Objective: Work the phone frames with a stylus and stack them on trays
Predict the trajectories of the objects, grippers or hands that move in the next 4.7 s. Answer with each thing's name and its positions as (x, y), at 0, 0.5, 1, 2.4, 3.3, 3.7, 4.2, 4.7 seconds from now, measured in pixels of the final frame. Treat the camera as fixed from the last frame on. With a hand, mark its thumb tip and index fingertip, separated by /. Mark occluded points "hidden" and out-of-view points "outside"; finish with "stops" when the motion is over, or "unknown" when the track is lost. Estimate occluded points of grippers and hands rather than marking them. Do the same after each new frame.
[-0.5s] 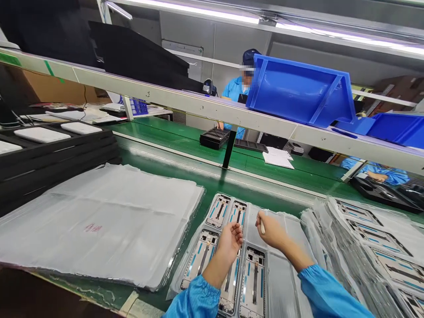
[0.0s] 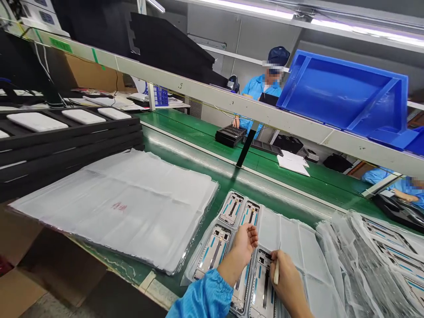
cream-handled stylus tool: (277, 269) (280, 255) (301, 249) (301, 247) (322, 251) (302, 259) (307, 257) (312, 255)
phone frame with blue strips: (264, 287) (265, 281) (275, 267) (279, 262) (276, 254) (274, 258) (278, 256) (274, 256)
right hand: (273, 261)/(272, 262) (269, 250)/(273, 253) (284, 239)/(289, 248) (291, 235)/(286, 248) (313, 242)/(296, 234) (286, 250)/(285, 248) unknown

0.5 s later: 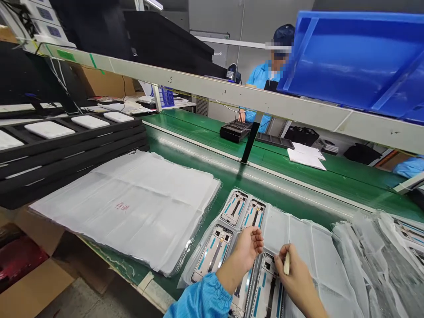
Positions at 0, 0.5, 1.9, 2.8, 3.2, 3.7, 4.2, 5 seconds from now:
cream-handled stylus tool: (288, 261) (312, 256) (312, 254) (338, 261) (311, 270) (318, 269) (325, 267) (294, 263)
phone frame with blue strips: (269, 290) (280, 275) (284, 270) (281, 262) (279, 265) (283, 264) (278, 264) (267, 249)
left hand: (256, 229)/(259, 233) (264, 235)/(271, 243) (262, 237)/(287, 262) (264, 225)/(286, 251) (263, 226)/(286, 256) (270, 224)/(295, 254) (265, 224)/(283, 252) (240, 220)/(263, 230)
right hand: (274, 254)/(280, 258) (291, 245)/(297, 254) (299, 241)/(294, 254) (328, 249)/(306, 238) (293, 258)/(292, 255) unknown

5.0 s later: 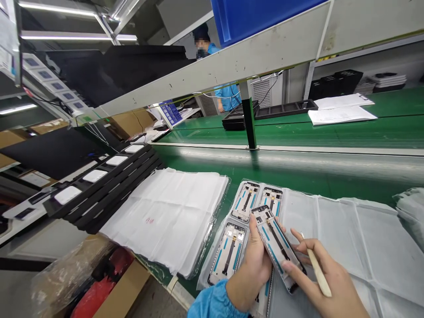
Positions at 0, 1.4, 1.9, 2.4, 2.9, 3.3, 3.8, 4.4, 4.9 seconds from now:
cream-handled stylus tool: (315, 265) (316, 299) (286, 266) (288, 261) (288, 263) (287, 263) (335, 283) (328, 277) (328, 279)
phone frame with blue strips: (278, 247) (298, 225) (292, 222) (293, 224) (293, 223) (294, 224) (287, 235) (289, 239) (289, 238)
left hand: (248, 215)/(277, 222) (271, 218)/(277, 216) (269, 217)/(282, 223) (280, 224)/(283, 226) (277, 221)/(282, 227) (279, 222)/(284, 227) (283, 226)/(287, 227) (289, 231)/(292, 235) (292, 233)/(293, 235)
right hand: (285, 259)/(297, 253) (294, 259)/(302, 275) (279, 252)/(276, 254) (281, 245)/(282, 257) (280, 245)/(282, 258) (281, 247)/(282, 260) (307, 248)/(323, 272) (305, 247)/(316, 268) (304, 248)/(315, 267)

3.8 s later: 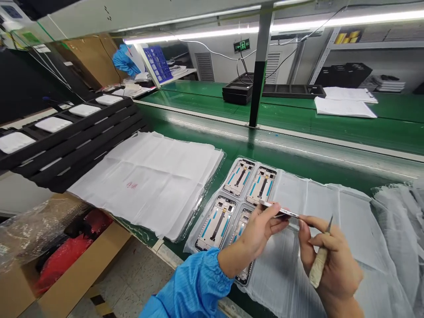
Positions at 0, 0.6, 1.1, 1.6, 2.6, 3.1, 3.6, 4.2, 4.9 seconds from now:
cream-handled stylus tool: (322, 254) (315, 248) (315, 250) (315, 251) (328, 249) (297, 250) (323, 261) (297, 242) (300, 242)
phone frame with blue strips: (281, 211) (281, 215) (282, 214) (281, 214) (296, 225) (295, 218) (295, 217) (293, 215) (288, 212)
left hand: (281, 203)/(277, 205) (285, 208)/(281, 212) (289, 210)/(282, 212) (289, 210)/(282, 211) (288, 211)/(283, 204) (273, 199)/(294, 209) (255, 194)/(288, 197) (254, 193)/(288, 199) (252, 192)/(282, 193)
right hand: (301, 224)/(310, 244) (297, 223)/(305, 241) (295, 224)/(303, 240) (296, 225)/(304, 243) (299, 229)/(312, 240) (283, 226)/(287, 236) (297, 232)/(283, 221) (281, 227)/(279, 219) (280, 229)/(276, 227)

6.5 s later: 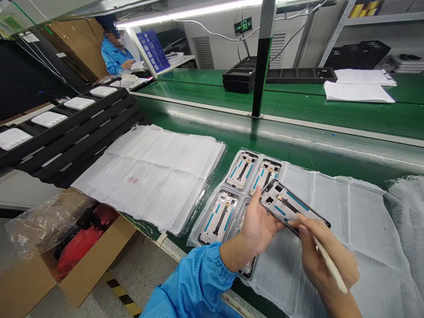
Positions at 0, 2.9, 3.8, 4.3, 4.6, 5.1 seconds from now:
cream-handled stylus tool: (325, 256) (341, 237) (302, 166) (350, 206) (331, 209) (333, 211)
phone frame with blue strips: (266, 176) (266, 176) (266, 181) (325, 229) (316, 240) (321, 248)
left hand: (258, 187)/(285, 187) (244, 180)/(246, 182) (230, 173)/(231, 176) (280, 196)/(308, 225) (283, 197)/(309, 228) (301, 226)/(323, 234)
right hand: (302, 223)/(295, 219) (311, 212)/(317, 221) (284, 156)/(298, 162) (324, 193)/(326, 202) (309, 205)/(314, 205) (314, 204)/(313, 210)

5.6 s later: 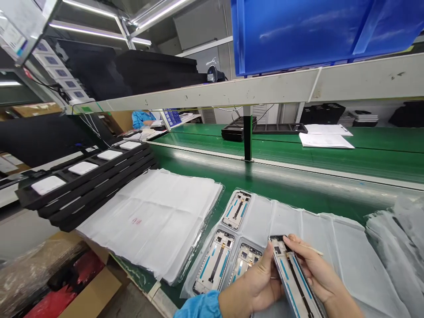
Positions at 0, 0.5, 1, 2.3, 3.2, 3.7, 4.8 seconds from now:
cream-handled stylus tool: (305, 246) (319, 245) (277, 269) (306, 284) (308, 287) (300, 283) (299, 277)
phone frame with blue strips: (295, 281) (297, 274) (283, 241) (273, 271) (274, 249) (271, 247) (267, 242)
left hand: (269, 242)/(297, 256) (271, 236)/(293, 249) (257, 225)/(263, 234) (270, 238)/(264, 236) (272, 242)/(266, 241) (275, 242)/(268, 242) (269, 236)/(267, 241)
right hand: (283, 237)/(290, 246) (301, 239)/(307, 243) (271, 273)/(263, 277) (295, 264)/(295, 274) (300, 270)/(298, 281) (294, 262)/(293, 277) (286, 250)/(294, 269)

